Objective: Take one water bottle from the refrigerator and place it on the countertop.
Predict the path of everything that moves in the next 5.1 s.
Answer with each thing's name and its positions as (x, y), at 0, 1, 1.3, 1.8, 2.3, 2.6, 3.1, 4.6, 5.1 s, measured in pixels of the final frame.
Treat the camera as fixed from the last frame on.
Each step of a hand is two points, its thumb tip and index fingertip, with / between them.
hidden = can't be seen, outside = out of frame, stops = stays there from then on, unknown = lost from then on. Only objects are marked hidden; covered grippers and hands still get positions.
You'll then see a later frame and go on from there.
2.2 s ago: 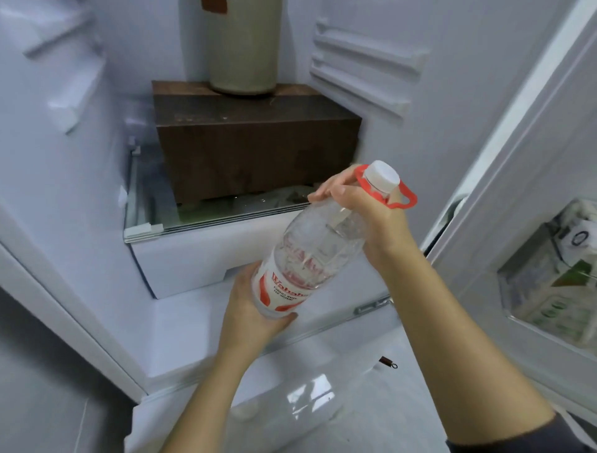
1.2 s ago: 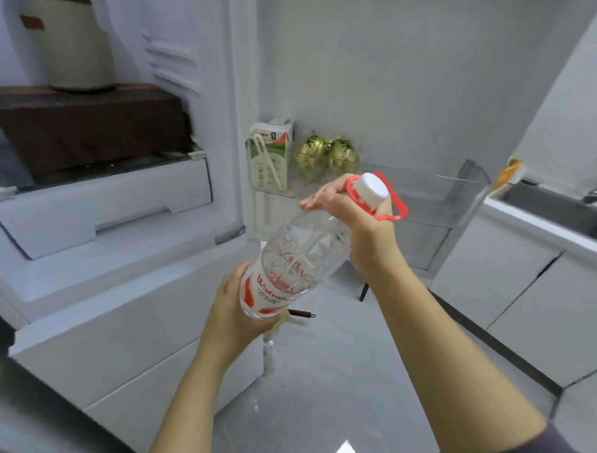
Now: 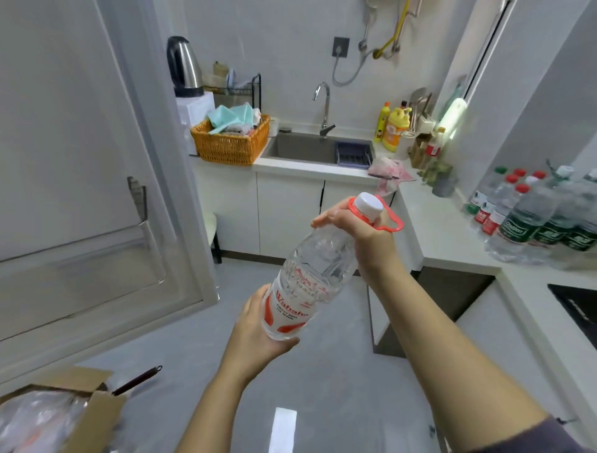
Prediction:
clear water bottle with red label and red handle: (312, 273) (468, 231) (479, 219) (471, 200) (477, 209) (471, 206) (473, 201) (480, 181) (481, 181)
left hand: (301, 338)/(281, 286) (450, 281)/(429, 243) (458, 266)/(440, 230) (456, 239)/(446, 216) (472, 240)/(459, 226) (469, 239)/(457, 222) (469, 234)/(455, 217) (476, 212)/(465, 199) (478, 210)/(467, 195)
right hand: (328, 215)/(325, 217) (496, 182)/(500, 184) (504, 175)/(506, 176) (485, 161)/(485, 163) (488, 176)/(487, 184) (477, 173)/(480, 181) (476, 171)/(488, 172) (497, 158)/(488, 151) (497, 159)/(490, 153)

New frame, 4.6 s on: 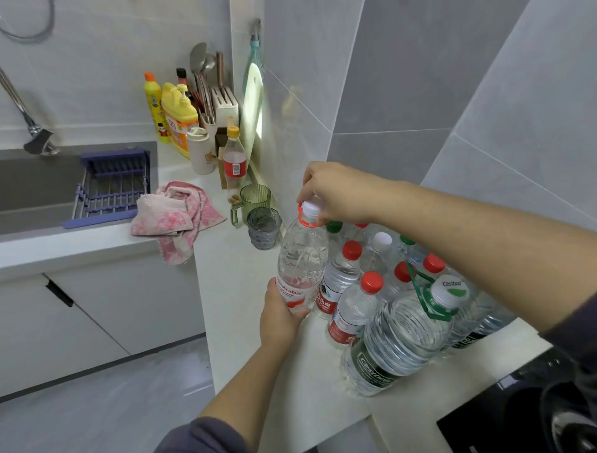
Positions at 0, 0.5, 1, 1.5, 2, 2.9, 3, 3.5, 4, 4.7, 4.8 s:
left hand: (313, 306)/(291, 282) (314, 306)/(291, 276) (308, 313)/(292, 277) (323, 340)/(290, 292) (356, 310)/(343, 289) (400, 391)/(353, 306) (398, 391)/(352, 305) (395, 397)/(349, 309) (389, 396)/(349, 310) (328, 341)/(276, 289) (328, 341)/(276, 289)
right hand: (317, 221)/(299, 203) (317, 225)/(303, 209) (321, 227)/(307, 211) (418, 252)/(403, 223) (433, 216)/(422, 225) (490, 312)/(508, 299) (480, 314)/(496, 294) (469, 337)/(471, 322) (460, 345)/(458, 328) (432, 333)/(391, 332) (433, 335)/(395, 333)

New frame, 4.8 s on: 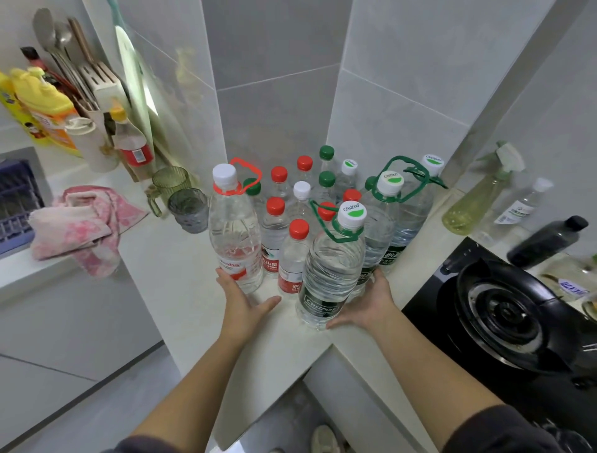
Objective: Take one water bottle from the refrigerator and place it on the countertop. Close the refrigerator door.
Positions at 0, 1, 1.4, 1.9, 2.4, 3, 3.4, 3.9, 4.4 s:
left hand: (280, 296)/(217, 266) (283, 377)/(240, 325) outside unknown
right hand: (365, 260)/(334, 268) (351, 350)/(352, 302) outside/(223, 384) unknown

